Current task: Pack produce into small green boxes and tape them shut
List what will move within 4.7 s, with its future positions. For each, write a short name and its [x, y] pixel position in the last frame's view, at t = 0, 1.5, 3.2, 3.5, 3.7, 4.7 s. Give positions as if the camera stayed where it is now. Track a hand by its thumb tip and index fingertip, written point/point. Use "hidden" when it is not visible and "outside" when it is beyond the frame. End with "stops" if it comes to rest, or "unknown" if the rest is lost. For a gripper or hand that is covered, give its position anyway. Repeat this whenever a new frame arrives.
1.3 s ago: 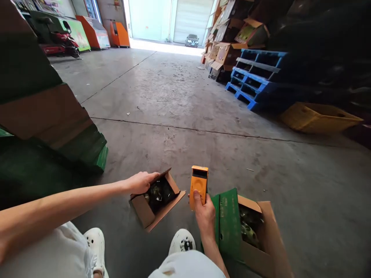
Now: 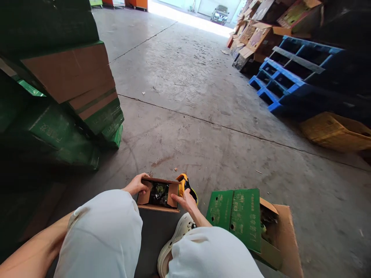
left hand: [152, 190]/[150, 180] [150, 199]/[150, 201] [153, 185]/[158, 185] [149, 186]/[151, 184] [150, 188]/[153, 182] [146, 193]/[154, 189]
right hand: [172, 195]/[182, 193] [173, 200]/[174, 204] [171, 199]/[166, 199] unknown

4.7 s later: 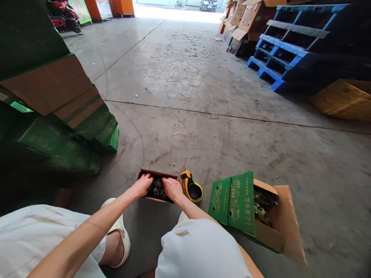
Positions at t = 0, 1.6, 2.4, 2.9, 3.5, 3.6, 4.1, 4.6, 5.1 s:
left hand: [143, 188]/[151, 184] [149, 192]/[150, 191] [147, 190]/[156, 181] [136, 175]/[139, 169] [152, 179]/[146, 171] [152, 180]/[146, 172] [152, 179]/[147, 171] [152, 184]/[152, 173] [148, 203]/[155, 179]
right hand: [165, 184]/[163, 184] [171, 192]/[166, 188] [163, 193]/[159, 188] [181, 184]/[181, 184] [169, 188]/[173, 189] [173, 200]/[169, 198] [167, 193]/[169, 197] [170, 188]/[175, 178] [174, 189]/[172, 179]

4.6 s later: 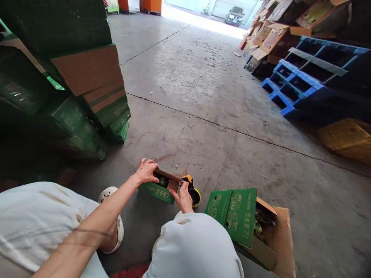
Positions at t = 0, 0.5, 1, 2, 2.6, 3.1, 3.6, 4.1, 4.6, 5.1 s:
yellow-orange tape dispenser: [192, 192] [192, 192] [192, 192] [192, 192] [192, 192] [189, 187] [182, 188] [172, 189] [166, 188] [179, 199]
left hand: [156, 181]/[158, 171] [149, 199]/[159, 177] [156, 194]/[158, 180] [160, 195]/[163, 175] [154, 194]/[160, 178] [153, 195]/[159, 179] [154, 196]/[159, 178] [154, 175]/[160, 180] [158, 182]/[159, 185] [156, 184]/[153, 185]
right hand: [172, 189]/[178, 180] [175, 191]/[176, 180] [167, 194]/[167, 181] [157, 196]/[165, 176] [156, 197]/[163, 176] [190, 186]/[193, 189] unknown

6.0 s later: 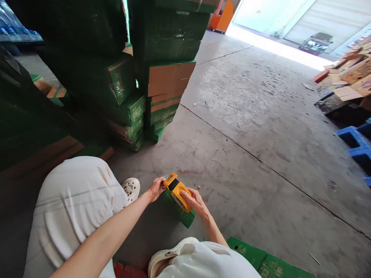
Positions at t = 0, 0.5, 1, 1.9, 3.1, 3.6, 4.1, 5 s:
yellow-orange tape dispenser: [179, 192] [176, 190] [178, 191] [180, 196] [179, 195] [180, 196] [182, 198] [191, 209]
left hand: [166, 178]/[166, 182] [156, 172]/[154, 174] [158, 175]/[156, 177] [160, 167]/[157, 173] [164, 183]/[162, 182] [161, 193]/[177, 176] [162, 202]/[175, 180] [162, 206]/[175, 182]
right hand: [180, 191]/[181, 197] [177, 189]/[182, 198] [178, 189]/[184, 199] [180, 194]/[186, 203] [179, 193]/[186, 202] [178, 194]/[183, 202] [175, 192]/[186, 198] [184, 202]/[195, 212]

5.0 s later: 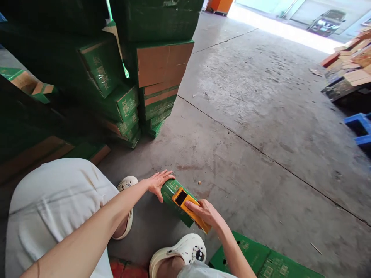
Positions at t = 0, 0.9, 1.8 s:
yellow-orange tape dispenser: [191, 209] hidden [202, 222]
left hand: [162, 205]/[175, 179] [170, 211]/[182, 185] [170, 215]/[187, 190]

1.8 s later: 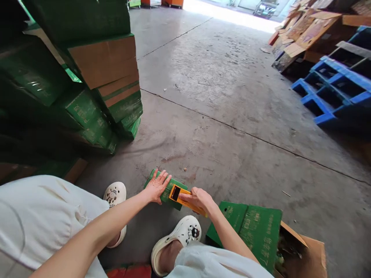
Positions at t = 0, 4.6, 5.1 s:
small green cardboard produce box: [167, 190] [158, 193] [159, 192]
yellow-orange tape dispenser: [187, 200] hidden [195, 207]
left hand: [161, 204]/[171, 176] [156, 180]/[149, 172] [155, 174]/[149, 169]

